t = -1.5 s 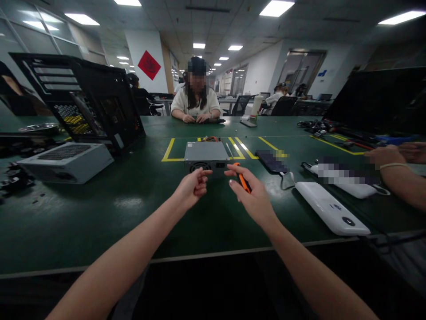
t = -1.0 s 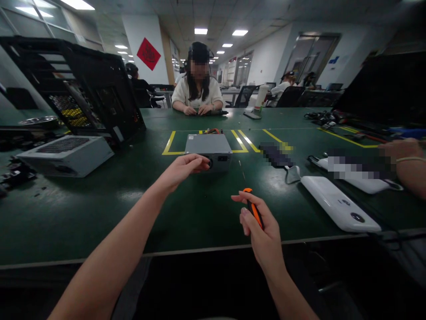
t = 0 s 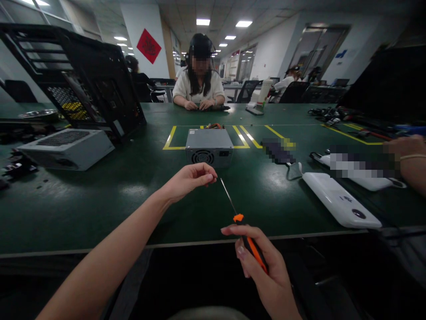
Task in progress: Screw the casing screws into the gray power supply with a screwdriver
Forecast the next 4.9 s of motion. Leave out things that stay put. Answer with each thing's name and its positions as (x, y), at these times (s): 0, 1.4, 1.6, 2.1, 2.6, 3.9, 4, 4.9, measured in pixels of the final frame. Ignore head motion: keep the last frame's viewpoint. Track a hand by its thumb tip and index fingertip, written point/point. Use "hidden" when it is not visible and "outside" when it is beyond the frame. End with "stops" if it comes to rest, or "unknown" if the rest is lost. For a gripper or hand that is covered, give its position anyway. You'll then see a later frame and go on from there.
orange and black screwdriver: (242, 226) (229, 224) (227, 223) (227, 219) (239, 204) (253, 172) (258, 165) (251, 165)
small casing screw: (216, 178) (213, 179) (213, 181) (214, 175) (229, 164) (233, 155) (233, 153) hidden
left hand: (215, 178)/(215, 178) (215, 179)/(214, 178) (216, 177)/(213, 180) (215, 173)/(216, 176) (215, 169)/(221, 172) (215, 174)/(217, 173) (214, 174)/(217, 173) (214, 166)/(222, 160)
right hand: (239, 243)/(229, 232) (231, 234)/(226, 221) (229, 231)/(224, 223) (231, 226)/(225, 219) (240, 211)/(237, 208) (251, 176)/(260, 167) (257, 168)/(265, 161) (246, 171)/(247, 162)

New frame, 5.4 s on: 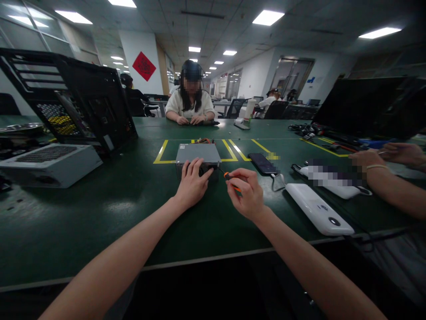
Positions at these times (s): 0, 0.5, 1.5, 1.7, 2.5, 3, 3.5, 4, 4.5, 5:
left hand: (206, 180)/(214, 169) (205, 181)/(216, 171) (208, 182)/(212, 169) (208, 181)/(212, 168) (208, 182)/(215, 168) (207, 181)/(215, 169) (208, 182)/(215, 168) (206, 182)/(216, 171) (201, 182)/(209, 180) (202, 187)/(203, 187)

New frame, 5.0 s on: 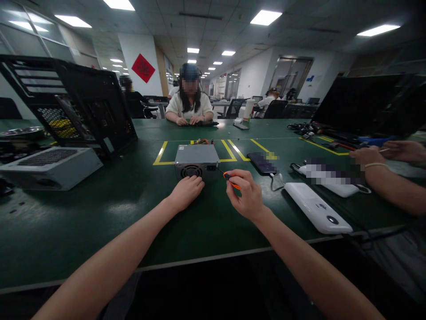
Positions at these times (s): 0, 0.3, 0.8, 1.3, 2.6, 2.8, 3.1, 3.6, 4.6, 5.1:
orange and black screwdriver: (230, 179) (230, 178) (230, 179) (242, 193) (239, 202) (243, 205) (241, 221) (235, 221) (235, 222) (221, 215)
small casing screw: hidden hidden hidden (219, 176) (212, 183) (213, 182) (214, 188) (211, 187) (211, 188) (205, 184)
left hand: (201, 187)/(202, 188) (201, 181)/(202, 180) (207, 182)/(218, 170) (208, 179)/(213, 176) (199, 186)/(204, 181) (200, 175)/(202, 170) (207, 179)/(210, 176) (210, 181)/(213, 179) (211, 181)/(213, 180) (206, 177)/(207, 176)
right hand: (229, 186)/(228, 181) (230, 184)/(229, 179) (230, 184)/(230, 179) (244, 202)/(248, 201) (244, 211)/(256, 211) (247, 216)/(263, 217) (245, 234)/(255, 241) (239, 238)/(244, 244) (241, 238)/(239, 255) (224, 241)/(219, 237)

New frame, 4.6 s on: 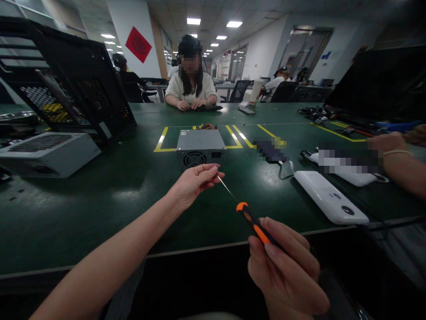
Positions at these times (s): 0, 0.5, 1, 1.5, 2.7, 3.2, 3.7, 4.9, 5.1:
orange and black screwdriver: (247, 214) (230, 206) (228, 210) (232, 209) (225, 184) (222, 183) (220, 180) (222, 167) (222, 168)
small casing screw: (218, 176) (211, 172) (216, 177) (217, 165) (213, 157) (211, 156) (209, 155) hidden hidden
left hand: (218, 169)/(219, 167) (212, 165)/(213, 163) (217, 165)/(218, 167) (217, 164)/(219, 167) (204, 167)/(208, 162) (206, 171)/(211, 165) (206, 170)/(211, 165) (201, 170)/(210, 162) (205, 174)/(216, 162)
right hand: (253, 231)/(253, 251) (234, 234)/(229, 231) (233, 223)/(233, 210) (234, 218)/(236, 209) (228, 185)/(229, 182) (223, 183)/(225, 180) (223, 182)/(225, 177) (225, 180)/(218, 176) (227, 182)/(219, 177)

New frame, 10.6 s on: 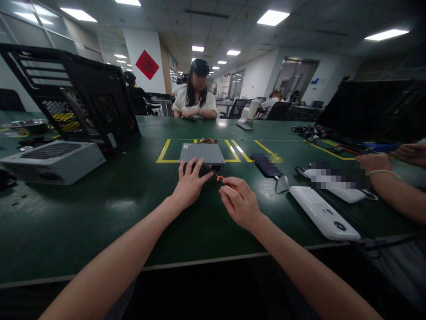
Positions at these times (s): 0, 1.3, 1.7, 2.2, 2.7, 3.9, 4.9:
right hand: (225, 194)/(219, 188) (227, 192)/(222, 187) (226, 192)/(223, 186) (224, 193)/(225, 187) (227, 192)/(225, 186) (228, 191)/(223, 184) (229, 190)/(225, 182)

